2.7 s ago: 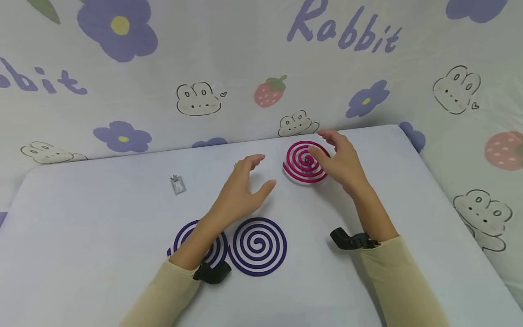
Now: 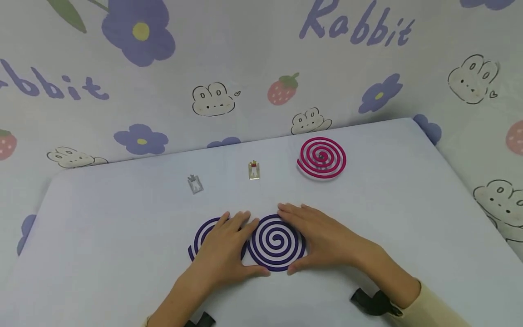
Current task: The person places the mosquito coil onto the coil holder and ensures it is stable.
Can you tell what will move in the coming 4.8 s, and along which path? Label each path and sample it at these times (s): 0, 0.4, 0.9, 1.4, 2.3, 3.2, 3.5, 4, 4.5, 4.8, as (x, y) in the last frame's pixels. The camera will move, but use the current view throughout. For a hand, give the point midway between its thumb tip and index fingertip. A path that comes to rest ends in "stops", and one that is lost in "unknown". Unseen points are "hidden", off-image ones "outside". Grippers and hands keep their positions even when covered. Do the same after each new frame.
purple spiral mosquito coil: (276, 243) (277, 243) (277, 243) (277, 242) (273, 227) (258, 182) (255, 176) (250, 164) stops
left hand: (268, 238) (270, 237) (269, 238) (268, 236) (267, 225) (250, 172) (247, 167) (244, 157) (246, 150) (247, 149)
right hand: (284, 233) (285, 234) (284, 234) (284, 233) (280, 221) (268, 182) (264, 172) (262, 152) (266, 147) (263, 148)

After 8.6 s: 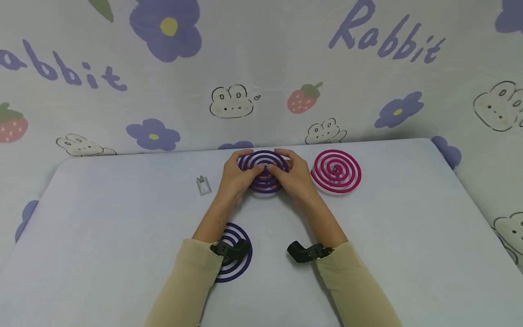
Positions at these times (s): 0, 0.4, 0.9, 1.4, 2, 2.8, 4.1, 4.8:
left hand: (262, 159) (264, 159) (265, 161) (262, 161) (258, 158) (255, 161) (219, 242) (219, 245)
right hand: (276, 159) (277, 158) (277, 160) (276, 160) (281, 153) (266, 156) (237, 238) (238, 240)

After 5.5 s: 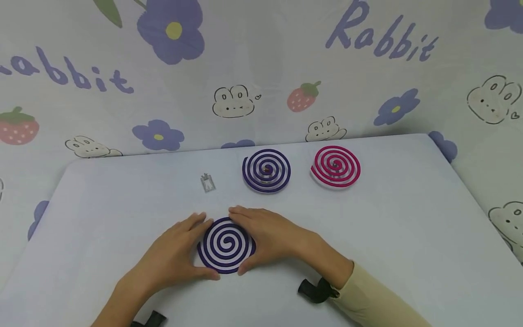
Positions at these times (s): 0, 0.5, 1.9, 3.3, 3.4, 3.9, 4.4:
purple spiral mosquito coil: (226, 244) (226, 244) (224, 235) (223, 225) (221, 220) (214, 197) (205, 175)
left hand: (224, 240) (224, 239) (223, 231) (220, 222) (220, 218) (213, 200) (205, 179)
right hand: (240, 234) (240, 233) (238, 227) (235, 219) (235, 214) (229, 194) (218, 163)

